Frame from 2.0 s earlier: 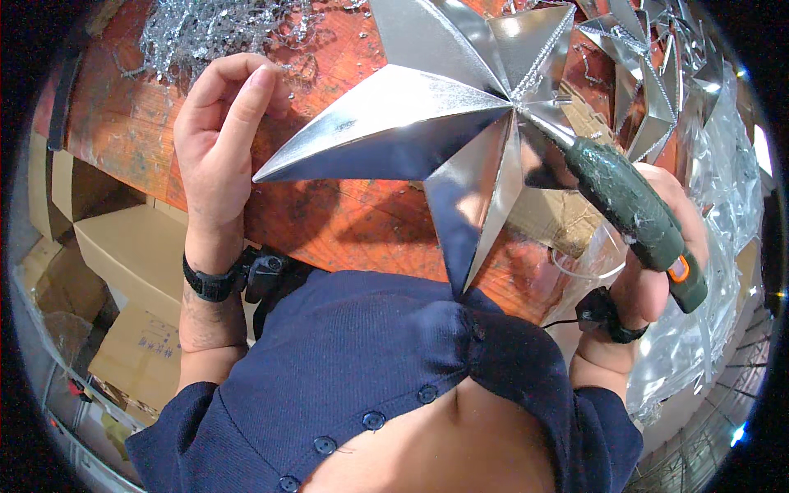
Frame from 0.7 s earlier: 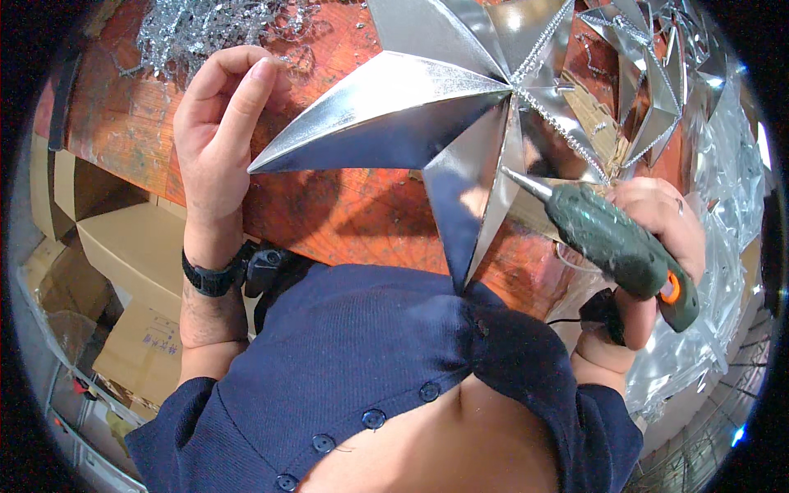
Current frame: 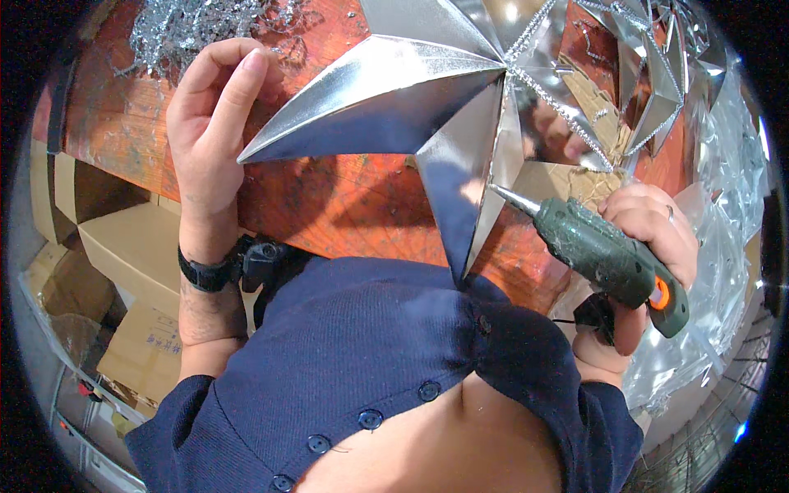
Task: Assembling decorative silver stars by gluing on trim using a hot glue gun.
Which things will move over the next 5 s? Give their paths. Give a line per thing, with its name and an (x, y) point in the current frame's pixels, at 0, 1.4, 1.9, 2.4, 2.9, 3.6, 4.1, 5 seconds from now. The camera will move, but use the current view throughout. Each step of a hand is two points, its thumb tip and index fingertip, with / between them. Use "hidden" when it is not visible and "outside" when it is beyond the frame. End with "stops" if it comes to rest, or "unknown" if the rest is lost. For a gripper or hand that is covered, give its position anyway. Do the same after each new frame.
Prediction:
dark green hot glue gun: (600, 253) (556, 310) (552, 325) (567, 230) (551, 208) (553, 226) stops
silver five-pointed star: (503, 70) (483, 100) (489, 103) (485, 75) (466, 39) stops
left hand: (253, 59)/(266, 52) (239, 58)/(254, 43) (221, 56)/(245, 40) (298, 145)/(281, 135) (387, 275)/(400, 269) (204, 68)/(209, 70) (256, 42)/(259, 26) (119, 321)/(93, 253)
right hand: (618, 272)/(622, 233) (554, 325)/(585, 287) (554, 326)/(580, 297) (578, 245)/(590, 223) (592, 237)/(593, 208) (591, 226)/(617, 217) (607, 247)/(639, 230) (663, 448)/(600, 365)

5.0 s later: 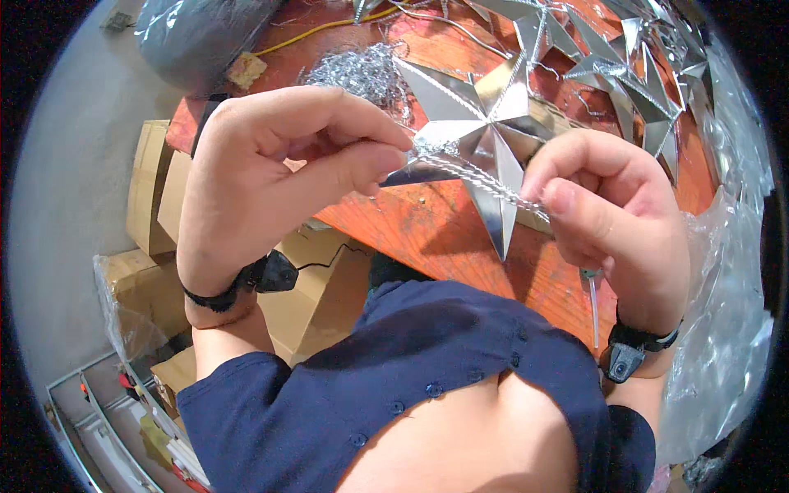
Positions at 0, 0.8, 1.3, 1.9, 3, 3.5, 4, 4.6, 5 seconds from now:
silver trim strand: (475, 176) (589, 196) (676, 282) (600, 237) (593, 172) (632, 185) (617, 212) (610, 167) (616, 170)
left hand: (379, 164)/(393, 140) (513, 198)/(549, 154) (372, 118)/(380, 104) (579, 220)/(576, 211) (585, 180)/(567, 178) (623, 204)/(605, 175) (594, 238)/(579, 186) (598, 185)/(582, 148) (592, 200)/(585, 159)
right hand: (544, 174)/(528, 187) (672, 206)/(648, 198) (760, 306)/(755, 295) (635, 255)/(631, 223) (599, 207)/(606, 182) (640, 222)/(655, 197) (615, 254)/(630, 243) (616, 198)/(629, 172) (610, 220)/(623, 200)

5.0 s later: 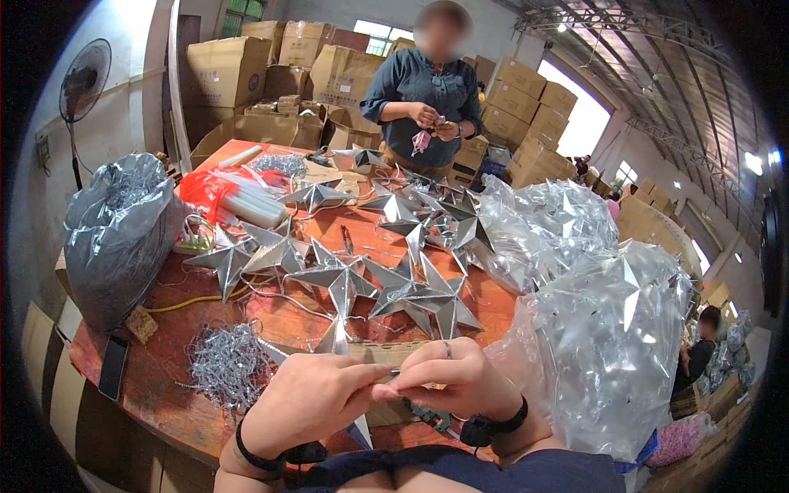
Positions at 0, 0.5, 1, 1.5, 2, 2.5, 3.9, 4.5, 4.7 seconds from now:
silver trim strand: (394, 373) (391, 377) (400, 378) (392, 374) (400, 390) (402, 381) (398, 374) (399, 383) (388, 381)
right hand: (403, 396)/(400, 385) (401, 390)/(403, 382) (409, 380)/(408, 369) (405, 387)/(403, 373) (406, 392)/(405, 380) (410, 391)/(406, 378) (407, 387)/(404, 375) (404, 398)/(400, 386) (399, 399)/(391, 384)

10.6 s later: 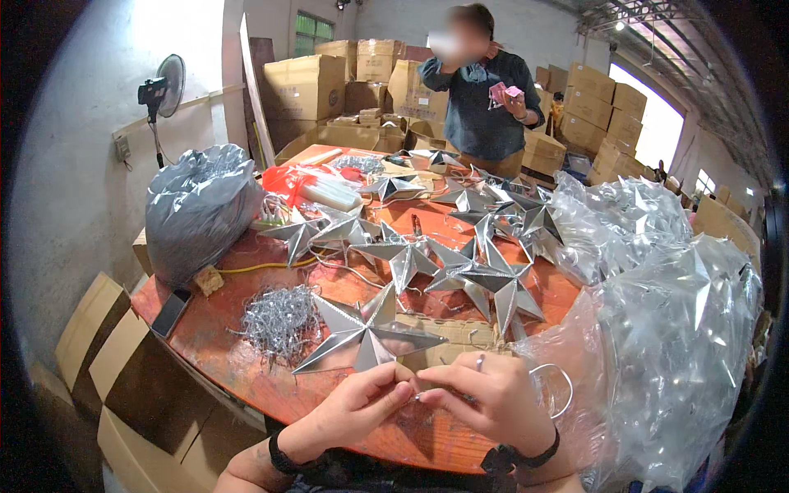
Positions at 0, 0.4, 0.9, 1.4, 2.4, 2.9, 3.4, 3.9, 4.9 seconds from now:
silver trim strand: (417, 392) (416, 398) (423, 403) (426, 406) (451, 435) (424, 454) (397, 471) (393, 423) (410, 376)
left hand: (408, 383)/(413, 393) (416, 392)/(418, 398) (420, 399)/(410, 380) (417, 409)/(417, 384) (421, 440)/(428, 422) (439, 455)/(439, 408) (383, 477)/(383, 470) (361, 426)/(355, 419) (374, 386)/(362, 381)
right hand: (430, 395)/(429, 375) (426, 398)/(426, 380) (432, 403)/(432, 389) (431, 412)/(424, 397) (433, 440)/(422, 427) (444, 471)/(426, 459) (422, 478)/(414, 462) (434, 434)/(448, 420) (449, 378)/(462, 368)

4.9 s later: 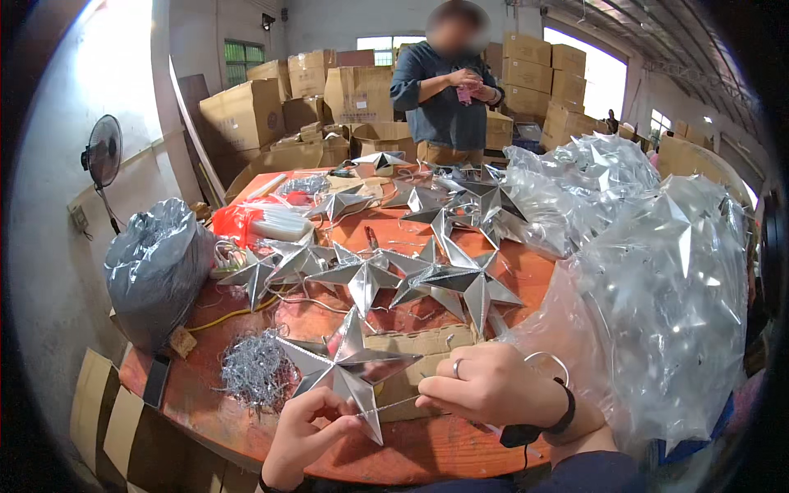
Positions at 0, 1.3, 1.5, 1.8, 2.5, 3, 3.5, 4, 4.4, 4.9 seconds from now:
silver trim strand: (388, 405) (409, 431) (408, 436) (420, 450) (430, 448) (432, 453) (432, 455) (407, 469) (414, 473) (365, 393)
left hand: (357, 421)/(345, 417) (376, 463)/(370, 457) (376, 484)/(367, 478) outside outside/(391, 492) outside outside outside outside (275, 414)/(276, 400)
right hand: (427, 402)/(438, 390) (450, 405)/(451, 384) (451, 399)/(448, 382) (460, 398)/(456, 391) (465, 393)/(471, 383) (475, 397)/(471, 391) (476, 402)/(474, 393) (473, 420)/(466, 409) (480, 410)/(476, 397) (459, 365)/(469, 352)

